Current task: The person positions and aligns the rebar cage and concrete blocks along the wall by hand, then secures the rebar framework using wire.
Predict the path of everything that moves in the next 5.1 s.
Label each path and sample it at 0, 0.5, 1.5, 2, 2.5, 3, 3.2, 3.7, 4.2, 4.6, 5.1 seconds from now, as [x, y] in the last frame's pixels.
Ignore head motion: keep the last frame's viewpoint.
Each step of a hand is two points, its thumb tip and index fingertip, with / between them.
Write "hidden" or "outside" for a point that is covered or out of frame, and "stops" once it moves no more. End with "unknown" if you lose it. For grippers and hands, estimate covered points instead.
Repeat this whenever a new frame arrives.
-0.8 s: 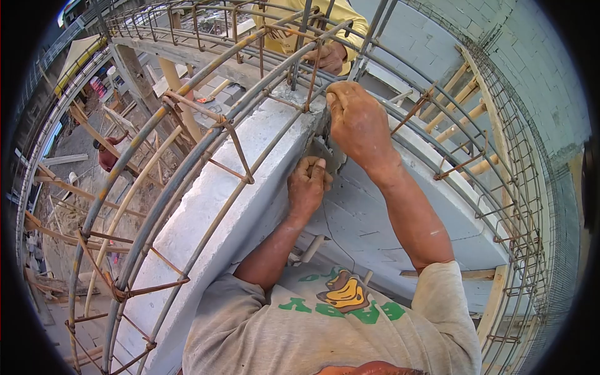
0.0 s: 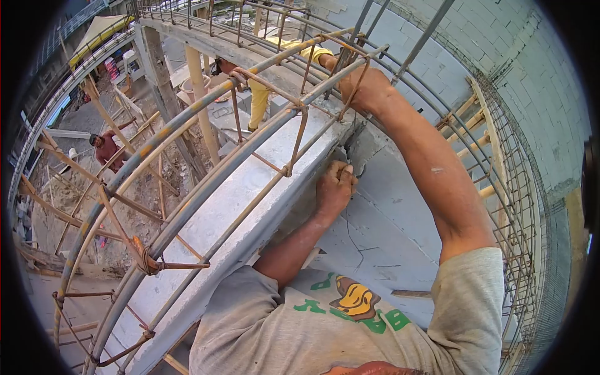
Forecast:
long gray steel rebar rod: [397, 77] [403, 70] [398, 75] [402, 73] [402, 72] [399, 76] [394, 83] [384, 98] stops
thin dark tie wire: [349, 230] [372, 215] [341, 231] [333, 227] [339, 229] [348, 224] [346, 226] [352, 219] [355, 210] [358, 207] hidden
left hand: [349, 167]/[349, 171] [349, 163]/[349, 167] [356, 154]/[357, 163] [355, 156]/[357, 162] [355, 154]/[357, 162] [349, 149]/[354, 157] [349, 149]/[355, 155] [345, 143]/[354, 141] [341, 120]/[352, 120] [379, 127]/[382, 128] [415, 161]/[385, 138]
right hand: [346, 85]/[345, 80] [345, 87]/[339, 73] [350, 87]/[347, 79] [343, 79]/[346, 76] [356, 95]/[358, 89] [356, 107]/[359, 100] [357, 109]/[362, 106] [360, 119]/[363, 120] [363, 127]/[362, 123] [357, 131]/[359, 126] [360, 118]/[353, 119]

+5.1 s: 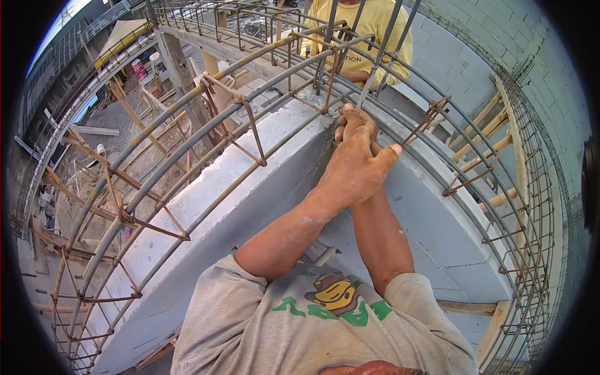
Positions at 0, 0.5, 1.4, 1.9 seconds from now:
left hand: [393, 150]/[368, 128] [379, 172]/[362, 148] [374, 184]/[360, 159] [367, 189]/[356, 159]
right hand: [344, 110]/[340, 112] [354, 111]/[356, 105] [345, 111]/[348, 111] [354, 123]/[345, 113]

